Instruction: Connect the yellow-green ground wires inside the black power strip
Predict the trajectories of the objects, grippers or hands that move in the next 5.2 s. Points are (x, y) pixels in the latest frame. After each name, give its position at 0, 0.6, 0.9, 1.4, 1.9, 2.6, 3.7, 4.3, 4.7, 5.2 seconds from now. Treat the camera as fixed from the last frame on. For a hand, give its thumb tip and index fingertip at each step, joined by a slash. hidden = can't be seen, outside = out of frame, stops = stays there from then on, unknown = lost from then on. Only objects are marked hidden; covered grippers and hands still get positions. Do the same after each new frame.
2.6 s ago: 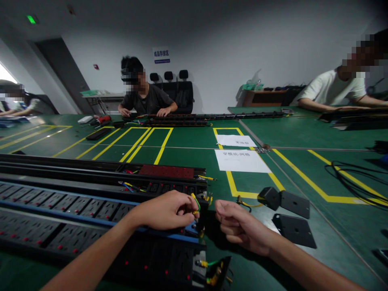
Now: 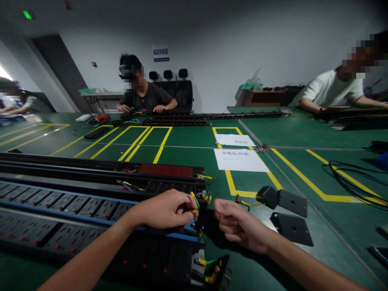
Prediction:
short yellow-green ground wire: (196, 202) (196, 202) (196, 202) (195, 193) (196, 205) (200, 212) (197, 222) (194, 232) (196, 230) (199, 236)
left hand: (192, 217)/(192, 224) (192, 218)/(193, 223) (192, 218)/(193, 222) (195, 207)/(194, 212) (198, 219)/(205, 219) (201, 227)/(201, 225) (202, 231)/(202, 227) (199, 227)/(202, 229) (201, 225)/(203, 228) (198, 223)/(205, 227)

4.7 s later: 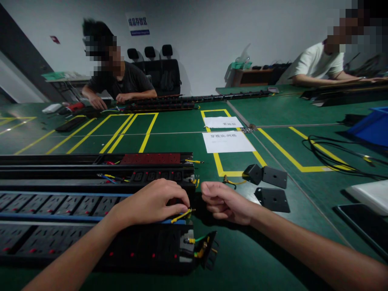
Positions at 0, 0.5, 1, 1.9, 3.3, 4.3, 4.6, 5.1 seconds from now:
short yellow-green ground wire: (182, 215) (186, 221) (187, 222) (191, 217) (185, 215) (183, 200) (182, 193) (181, 186)
left hand: (187, 210)/(190, 212) (184, 208)/(192, 211) (187, 215)/(192, 214) (191, 226)/(188, 219) (176, 217)/(171, 217) (181, 196)/(186, 199) (179, 183)/(183, 186) (185, 185)/(187, 185)

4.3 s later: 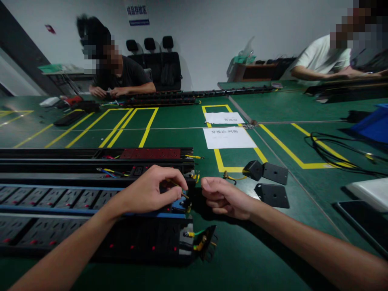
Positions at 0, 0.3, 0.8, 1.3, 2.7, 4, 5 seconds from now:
short yellow-green ground wire: (182, 194) (182, 187) (181, 181) (182, 183) (159, 182) (149, 190) (149, 203)
left hand: (181, 191)/(185, 194) (179, 178)/(183, 181) (185, 179)/(187, 180) (183, 188)/(186, 184) (177, 195)/(166, 199) (149, 196)/(151, 203) (143, 212)/(138, 212)

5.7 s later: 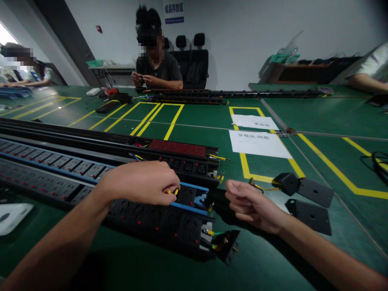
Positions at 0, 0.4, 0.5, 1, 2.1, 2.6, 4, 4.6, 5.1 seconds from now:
short yellow-green ground wire: (175, 192) (174, 193) (174, 192) (173, 182) (179, 182) (179, 180) (178, 188) stops
left hand: (170, 195)/(162, 200) (167, 196)/(163, 202) (168, 195)/(163, 202) (169, 177)/(161, 182) (182, 173)/(177, 175) (178, 173)/(173, 176) (177, 177)/(172, 182) (178, 185)/(172, 185) (179, 195)/(173, 188)

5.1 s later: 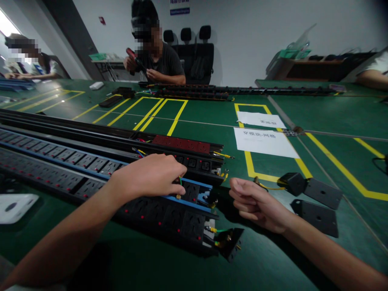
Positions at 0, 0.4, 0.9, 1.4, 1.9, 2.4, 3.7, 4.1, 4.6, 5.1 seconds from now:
short yellow-green ground wire: (180, 186) (180, 184) (181, 183) (183, 179) (179, 177) (180, 181) (177, 177) (179, 176) (178, 181) (179, 180)
left hand: (182, 191)/(176, 184) (181, 197)/(175, 186) (182, 196)/(180, 185) (182, 196)/(180, 184) (180, 188)/(178, 185) (177, 184)/(175, 186) (179, 187)/(177, 186) (180, 185)/(178, 186) (177, 185)/(178, 187) (177, 183)/(178, 185)

